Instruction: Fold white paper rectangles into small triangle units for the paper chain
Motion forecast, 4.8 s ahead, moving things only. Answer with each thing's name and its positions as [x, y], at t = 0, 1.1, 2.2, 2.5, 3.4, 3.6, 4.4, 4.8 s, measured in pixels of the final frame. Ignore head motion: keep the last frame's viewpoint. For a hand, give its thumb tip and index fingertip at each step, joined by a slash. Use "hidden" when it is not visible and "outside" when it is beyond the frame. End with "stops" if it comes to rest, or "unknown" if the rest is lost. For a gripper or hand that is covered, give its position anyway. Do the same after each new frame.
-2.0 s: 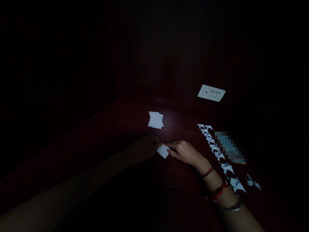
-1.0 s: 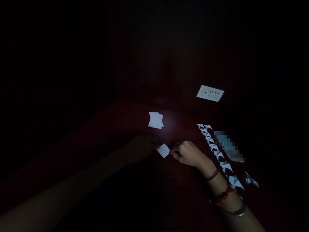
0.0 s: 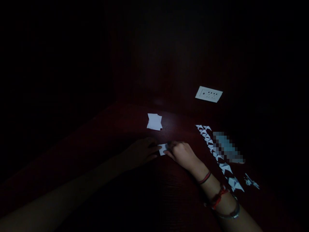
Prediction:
left hand: [156, 154]/[160, 148] [154, 150]/[158, 144] [155, 157]/[160, 154] [148, 158]/[159, 156] [149, 157]/[158, 156] [153, 153]/[160, 149] [157, 154]/[159, 148] [156, 154]/[157, 149]
right hand: [165, 151]/[168, 150] [162, 158]/[167, 151] [162, 160]/[161, 154] [164, 160]/[160, 160] [167, 153]/[161, 146] [164, 157]/[161, 147] [164, 152]/[161, 150] [163, 152]/[162, 152]

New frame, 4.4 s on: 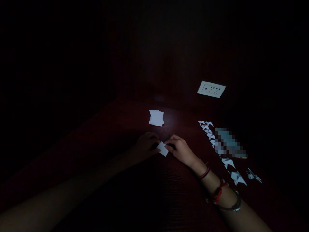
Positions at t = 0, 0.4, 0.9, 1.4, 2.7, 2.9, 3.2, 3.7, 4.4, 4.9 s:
white lined paper piece: [163, 149] [163, 150] [163, 136] [162, 143] [161, 152] [161, 152] [162, 153] [163, 150] [164, 147] [162, 146]
left hand: [159, 149]/[161, 143] [159, 149]/[160, 144] [158, 142]/[159, 135] [156, 140]/[159, 138] [152, 160]/[163, 161] [150, 158]/[162, 161] [149, 155]/[159, 157] [149, 150]/[158, 153] [158, 149]/[159, 142] [157, 146]/[158, 145]
right hand: [166, 147]/[163, 145] [166, 147]/[164, 147] [169, 142]/[168, 143] [168, 143]/[167, 144] [175, 158]/[163, 163] [175, 158]/[163, 163] [177, 155]/[165, 160] [178, 150]/[164, 152] [165, 154]/[163, 144] [166, 153]/[163, 142]

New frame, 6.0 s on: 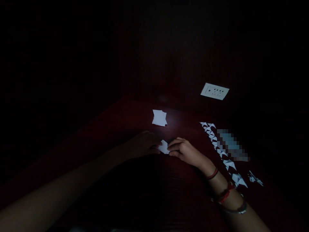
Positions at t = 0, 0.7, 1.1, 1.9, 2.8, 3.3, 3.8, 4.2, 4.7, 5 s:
white lined paper piece: [164, 147] [163, 144] [163, 141] [166, 148] [161, 152] [162, 157] [162, 157] [159, 161] [156, 161] [156, 160]
left hand: [160, 153]/[163, 146] [155, 139]/[162, 131] [150, 136]/[157, 126] [159, 152]/[165, 140] [156, 156]/[159, 151] [155, 162]/[166, 154] [159, 151]/[163, 136] [157, 153]/[164, 155] [155, 153]/[160, 151] [154, 153]/[160, 151]
right hand: [169, 154]/[166, 152] [173, 145]/[166, 140] [178, 141]/[172, 136] [173, 145]/[170, 136] [169, 149]/[167, 142] [170, 147]/[168, 141] [174, 145]/[169, 141] [175, 149]/[167, 150] [172, 151]/[161, 148] [172, 151]/[160, 147]

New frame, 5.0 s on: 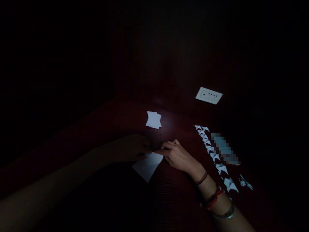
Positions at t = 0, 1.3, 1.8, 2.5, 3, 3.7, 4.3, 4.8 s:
white lined paper piece: [148, 165] [148, 163] [151, 161] [149, 163] [155, 163] stops
right hand: [165, 154]/[153, 151] [162, 157]/[159, 149] [162, 155]/[160, 147] [162, 155]/[163, 150] [161, 151]/[161, 148] [165, 153]/[159, 150] [165, 153]/[158, 150] [174, 157]/[165, 160]

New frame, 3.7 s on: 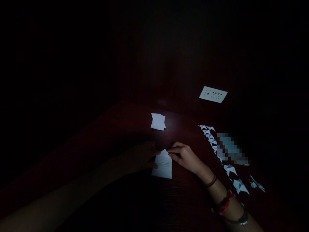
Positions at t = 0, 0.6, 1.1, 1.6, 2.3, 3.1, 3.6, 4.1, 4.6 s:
white lined paper piece: [163, 165] [163, 165] [163, 164] [163, 165] [166, 164] [164, 164] [164, 160] stops
left hand: [158, 165]/[161, 153] [161, 164]/[165, 151] [160, 164]/[164, 151] [160, 165]/[164, 151] [156, 161]/[159, 161] [158, 158]/[157, 155] [157, 155]/[157, 151] [156, 154]/[161, 153] [157, 154]/[162, 145]
right hand: [170, 155]/[165, 153] [170, 155]/[164, 152] [179, 159]/[171, 162] [171, 156]/[165, 155] [170, 157]/[167, 155] [168, 156]/[166, 156] [170, 151]/[169, 155] [170, 151]/[168, 140] [169, 153]/[166, 149]

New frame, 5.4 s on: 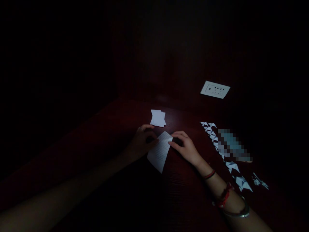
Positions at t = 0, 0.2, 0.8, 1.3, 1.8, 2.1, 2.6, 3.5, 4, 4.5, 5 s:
white lined paper piece: [160, 152] [160, 152] [158, 158] [158, 157] [164, 156] [164, 158] [164, 156] [164, 157] [169, 157] [170, 159] [170, 159]
left hand: [158, 140]/[156, 141] [157, 140]/[156, 141] [156, 146]/[155, 147] [157, 145]/[155, 141] [157, 148]/[159, 150] [157, 149]/[160, 148] [158, 148]/[157, 132] [157, 149]/[155, 141] [160, 151]/[161, 149] [162, 154]/[164, 152] [161, 155]/[164, 143]
right hand: [170, 143]/[170, 137] [172, 141]/[172, 142] [167, 149]/[166, 132] [167, 151]/[165, 134] [171, 149]/[168, 136] [169, 150]/[165, 136] [168, 148]/[164, 137] [169, 149]/[167, 144] [170, 147]/[167, 142] [171, 148]/[168, 145] [171, 148]/[170, 147]

